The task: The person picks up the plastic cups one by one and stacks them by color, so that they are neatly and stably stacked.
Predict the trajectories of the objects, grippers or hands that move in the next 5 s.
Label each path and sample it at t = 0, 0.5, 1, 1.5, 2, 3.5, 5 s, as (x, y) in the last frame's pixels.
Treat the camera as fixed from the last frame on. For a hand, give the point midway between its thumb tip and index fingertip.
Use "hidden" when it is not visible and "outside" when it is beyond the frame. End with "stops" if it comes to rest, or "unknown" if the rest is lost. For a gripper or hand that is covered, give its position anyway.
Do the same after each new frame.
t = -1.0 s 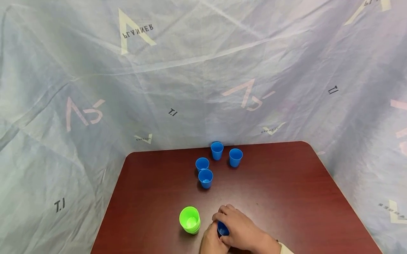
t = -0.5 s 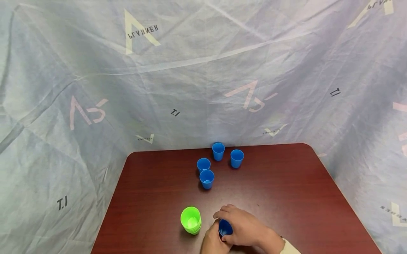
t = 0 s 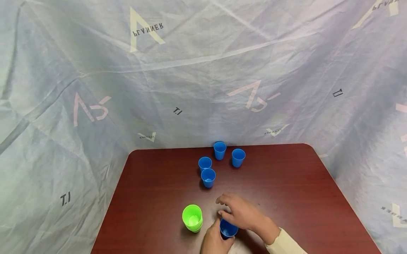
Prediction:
blue plastic cup: (208, 178) (208, 178) (208, 178) (208, 178) (208, 178) (207, 183) (216, 188)
right hand: (218, 209) (214, 198) (209, 189) (204, 182) (202, 180) (206, 183) (213, 188)

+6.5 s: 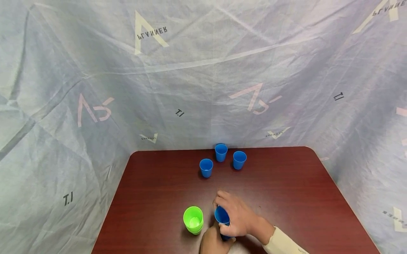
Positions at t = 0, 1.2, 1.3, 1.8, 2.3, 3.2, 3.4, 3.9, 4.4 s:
left hand: (230, 230) (229, 221) (229, 222) (229, 223) (231, 225) (231, 227) stops
right hand: (219, 220) (219, 226) (219, 227) (218, 223) (217, 201) (224, 178) (225, 175) (229, 166) (231, 162)

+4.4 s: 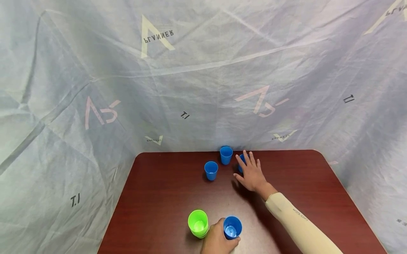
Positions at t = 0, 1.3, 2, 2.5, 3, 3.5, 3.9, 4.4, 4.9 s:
blue plastic cup: (242, 164) (243, 165) (245, 168) (250, 173) (247, 185) (243, 199) (236, 216) (234, 221) (232, 226)
right hand: (236, 165) (241, 165) (240, 169) (247, 171) (246, 176) (240, 189) (231, 206) (229, 211) (225, 220)

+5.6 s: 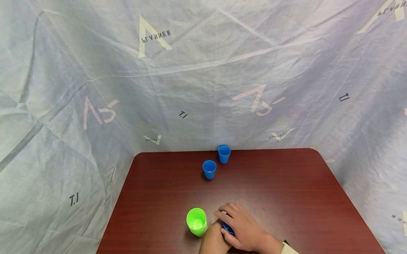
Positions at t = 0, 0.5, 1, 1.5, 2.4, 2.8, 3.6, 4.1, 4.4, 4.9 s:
right hand: (216, 222) (218, 218) (221, 204) (221, 193) (212, 177) (206, 174) (204, 170) (207, 175) (208, 176) (209, 178)

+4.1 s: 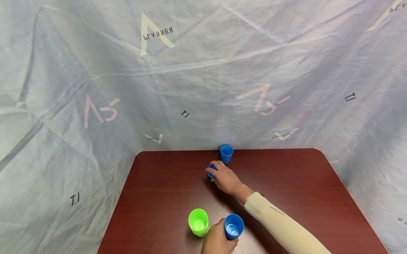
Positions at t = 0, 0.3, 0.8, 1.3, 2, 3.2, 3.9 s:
blue plastic cup: (212, 171) (213, 173) (217, 175) (221, 179) (226, 197) (231, 213) (232, 216)
right hand: (209, 175) (210, 177) (211, 178) (214, 180) (217, 186) (221, 202) (222, 210)

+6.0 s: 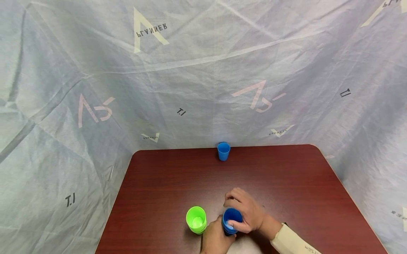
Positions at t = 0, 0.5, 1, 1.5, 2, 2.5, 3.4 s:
right hand: (227, 215) (228, 200) (225, 185) (222, 171) (220, 161) (218, 155) (220, 151)

